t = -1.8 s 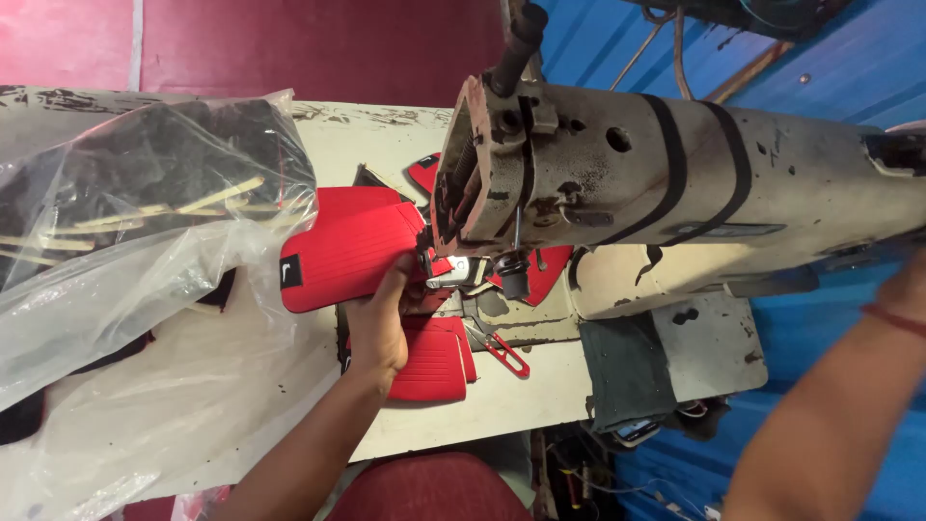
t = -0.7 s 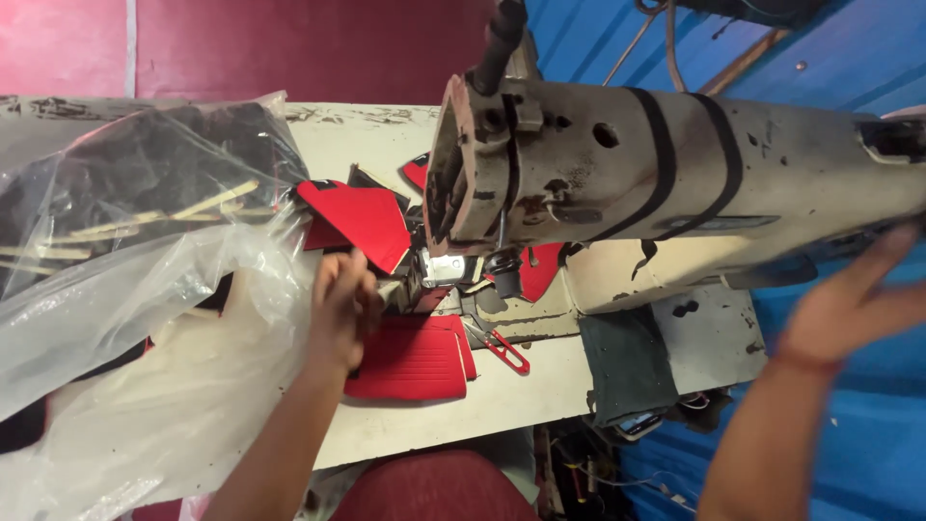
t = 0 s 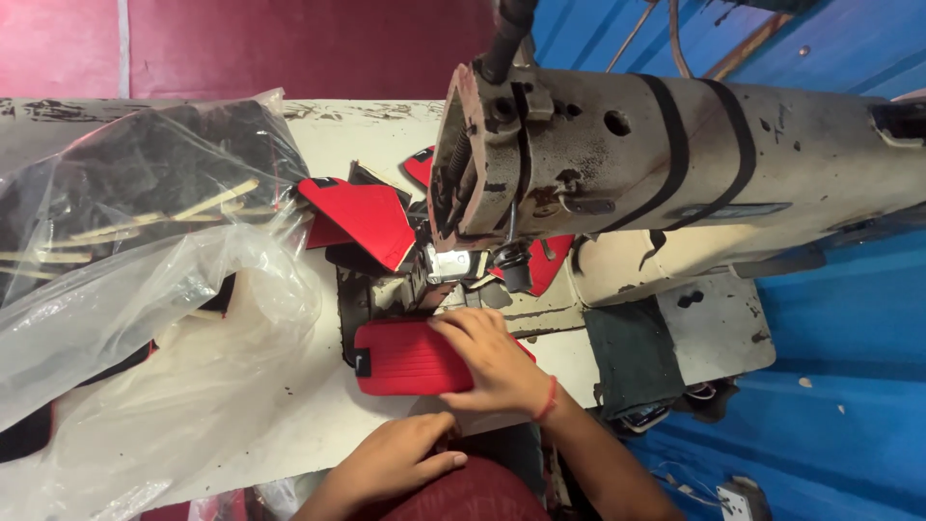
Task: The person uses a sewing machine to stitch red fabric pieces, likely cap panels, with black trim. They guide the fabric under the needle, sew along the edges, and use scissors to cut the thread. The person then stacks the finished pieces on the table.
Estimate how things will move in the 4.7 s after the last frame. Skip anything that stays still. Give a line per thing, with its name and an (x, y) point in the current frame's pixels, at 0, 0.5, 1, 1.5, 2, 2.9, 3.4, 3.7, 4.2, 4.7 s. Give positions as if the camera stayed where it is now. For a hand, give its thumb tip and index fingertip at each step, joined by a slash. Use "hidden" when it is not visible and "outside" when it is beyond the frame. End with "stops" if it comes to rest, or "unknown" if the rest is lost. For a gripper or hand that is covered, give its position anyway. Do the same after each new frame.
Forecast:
red ribbed fabric panel with black label: (415, 357) (344, 352) (344, 252) (353, 257) (349, 245) (358, 193) (358, 180) (364, 199) (335, 235) (409, 349)
red-handled thread snips: (525, 352) (525, 352) (525, 352) (525, 352) (502, 342) (550, 246) (544, 246) (516, 321) (526, 334) (541, 343)
left hand: (462, 461)/(448, 437) (397, 355)/(405, 332) (386, 267)/(391, 256) (386, 271)/(395, 259) (387, 260)/(391, 260) (416, 226)/(416, 218) (418, 217)/(417, 205) (434, 223)/(427, 184) (270, 230)/(308, 204) (393, 313)/(390, 282)
right hand: (443, 399)/(433, 322) (427, 368)/(428, 311) (434, 334)/(434, 295) (444, 378)/(446, 344) (504, 358)/(518, 329) (522, 273)/(524, 250) (502, 265)/(509, 264) (522, 338)/(528, 315) (509, 335)/(514, 315) (445, 374)/(450, 316)

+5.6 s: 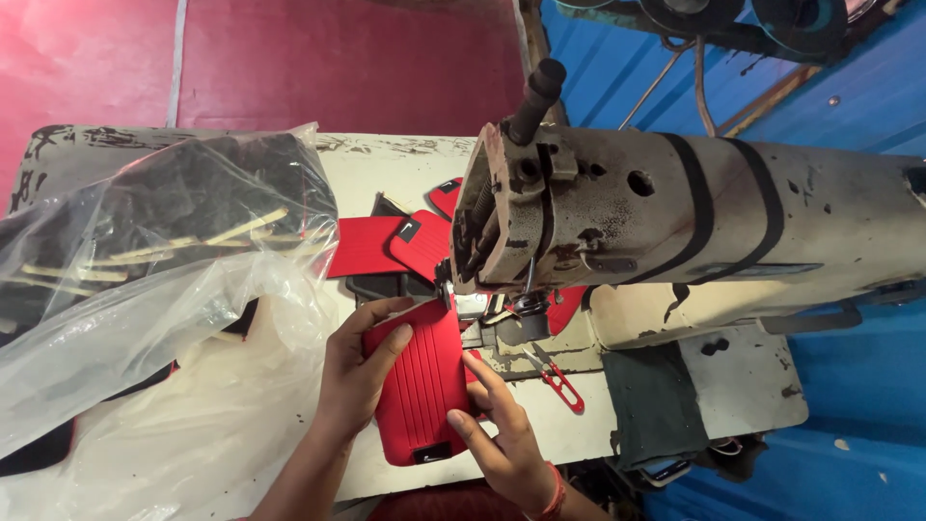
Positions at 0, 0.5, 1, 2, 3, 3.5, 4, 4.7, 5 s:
red ribbed fabric panel with black label: (418, 382) (418, 382) (418, 383) (426, 371) (499, 343) (503, 339) (496, 317) (482, 293) (480, 297)
left hand: (405, 330)/(410, 306) (403, 330)/(409, 305) (404, 331)/(410, 308) (401, 315)/(410, 292) (442, 342)/(440, 305) (440, 345)/(440, 314) (432, 310)/(429, 279) (426, 269)/(417, 237) (422, 268)/(418, 239)
right hand: (454, 416)/(466, 356) (454, 414)/(466, 355) (452, 418)/(465, 356) (468, 391)/(469, 338) (551, 358)/(572, 312) (557, 356)/(576, 310) (550, 327)/(568, 283) (542, 287)/(554, 271) (540, 290)/(551, 253)

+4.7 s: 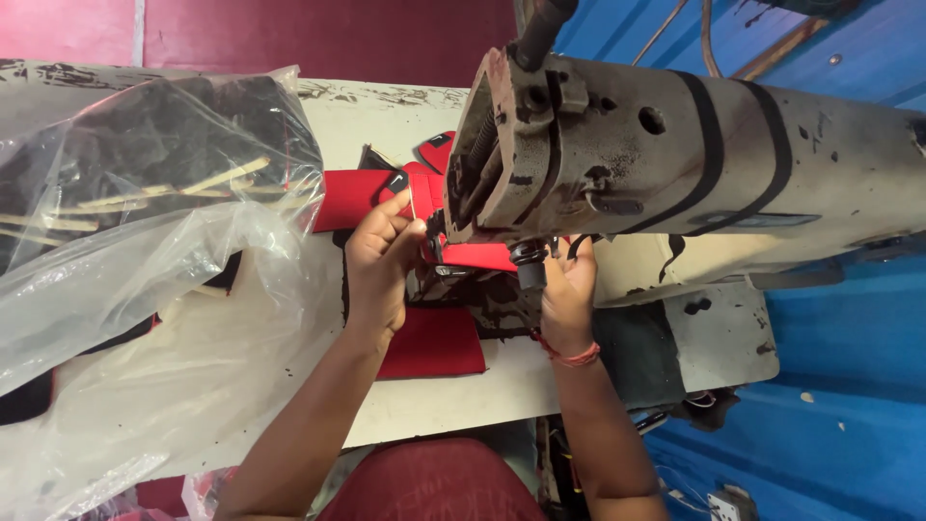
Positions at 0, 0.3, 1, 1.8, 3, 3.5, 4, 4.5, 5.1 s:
red ribbed fabric panel with black label: (477, 252) (476, 256) (475, 250) (394, 230) (371, 286) (372, 280) (365, 247) (354, 223) (348, 226)
left hand: (420, 225)/(410, 192) (416, 224)/(411, 194) (419, 213)/(424, 201) (401, 276)/(406, 268) (404, 315)/(391, 277) (406, 304)/(393, 269) (401, 262)/(392, 241) (395, 238)/(384, 215) (303, 249)/(265, 191)
right hand: (539, 247)/(552, 231) (537, 250)/(549, 213) (537, 242)/(545, 215) (447, 367)/(448, 342) (441, 365)/(444, 356) stops

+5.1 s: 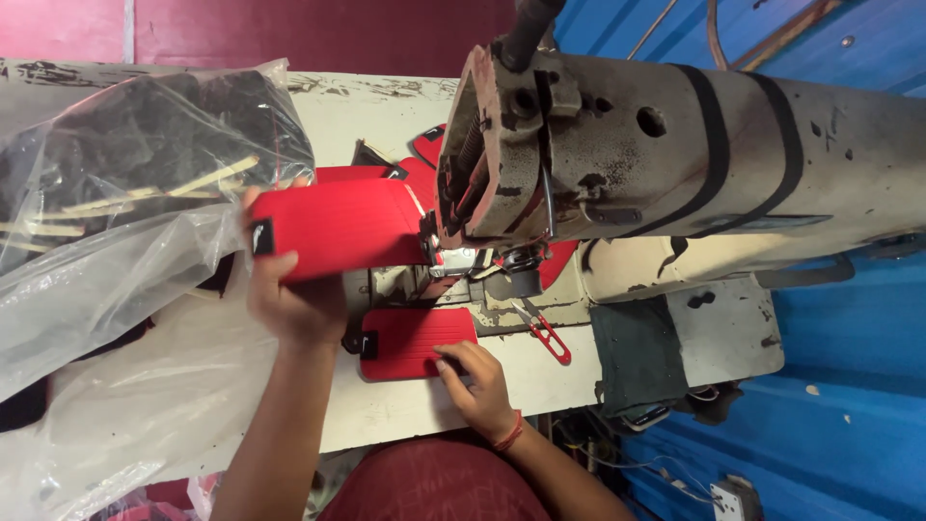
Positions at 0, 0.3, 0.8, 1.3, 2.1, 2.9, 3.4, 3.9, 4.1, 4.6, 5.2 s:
red ribbed fabric panel with black label: (337, 229) (437, 350) (492, 320) (493, 302) (484, 270) (464, 254) (381, 212) (383, 227) (382, 225) (371, 225) (363, 292)
left hand: (290, 254)/(251, 193) (375, 450)/(384, 403) (425, 305)/(419, 282) (419, 303)/(419, 288) (410, 248)/(396, 249) (423, 215)/(434, 215) (387, 256)/(391, 233) (400, 274)/(400, 256) (402, 269)/(399, 254) (386, 275)/(385, 262) (397, 320)/(385, 289)
right hand: (441, 364)/(437, 353) (495, 403)/(482, 349) (534, 355)/(573, 306) (540, 336)/(575, 285) (540, 274)/(550, 251) (539, 250)/(543, 222) (505, 317)/(524, 281) (446, 365)/(446, 343) (445, 360)/(442, 342) (443, 361)/(441, 348) (441, 360)/(444, 354)

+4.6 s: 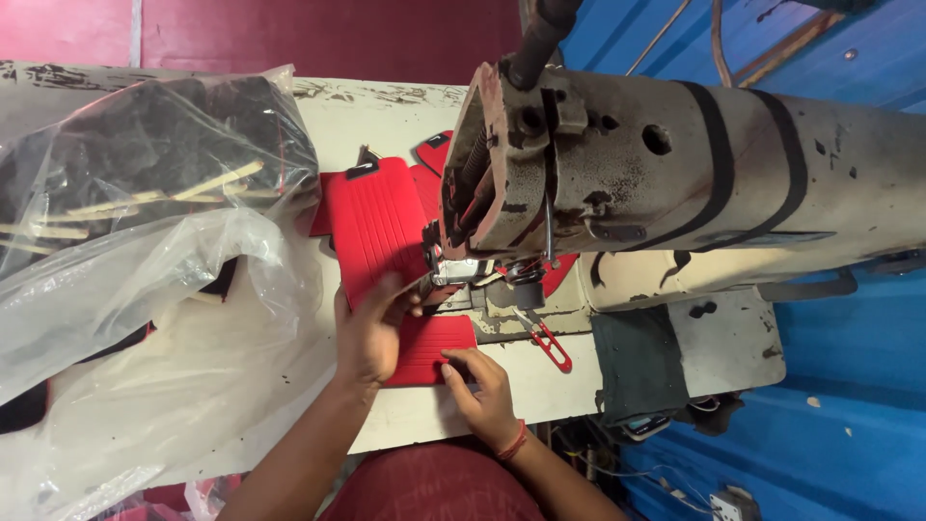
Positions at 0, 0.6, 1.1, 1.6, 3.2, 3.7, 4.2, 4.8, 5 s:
red ribbed fabric panel with black label: (376, 232) (365, 298) (363, 297) (363, 280) (345, 238) (350, 172) (392, 201) stops
red ribbed fabric panel with black label: (428, 349) (428, 349) (428, 349) (428, 349) (428, 349) (428, 349) (428, 349) (431, 369) (417, 412)
left hand: (390, 282)/(390, 268) (400, 327)/(389, 295) (404, 317)/(395, 297) (408, 295)/(394, 275) (403, 237)/(409, 235) (377, 182)/(380, 174) (380, 282)/(394, 302) (474, 449)/(463, 435) (452, 435)/(449, 370)

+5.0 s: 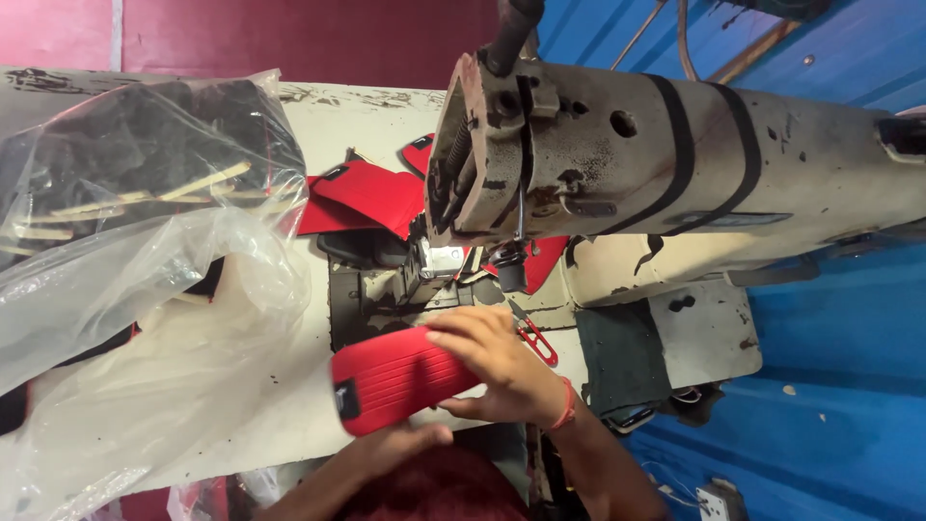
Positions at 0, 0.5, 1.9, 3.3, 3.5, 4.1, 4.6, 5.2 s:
red ribbed fabric panel with black label: (405, 378) (342, 295) (350, 243) (360, 177) (360, 175) (362, 168) (376, 163) (361, 169)
red-handled thread snips: (534, 337) (534, 337) (534, 337) (473, 299) (478, 285) (501, 289) (504, 289) (501, 321)
left hand: (444, 430)/(439, 367) (377, 300)/(393, 289) (393, 258)/(401, 248) (416, 221)/(413, 198) (404, 215)/(408, 206) (407, 193)/(408, 189) (416, 194)/(415, 194) (407, 211)/(412, 207)
right hand: (442, 399)/(434, 332) (440, 371)/(448, 335) (457, 371)/(459, 353) (488, 299)/(452, 299) (492, 271)/(460, 278) (490, 257)/(478, 260) (500, 256)/(484, 262) (503, 341)/(493, 332)

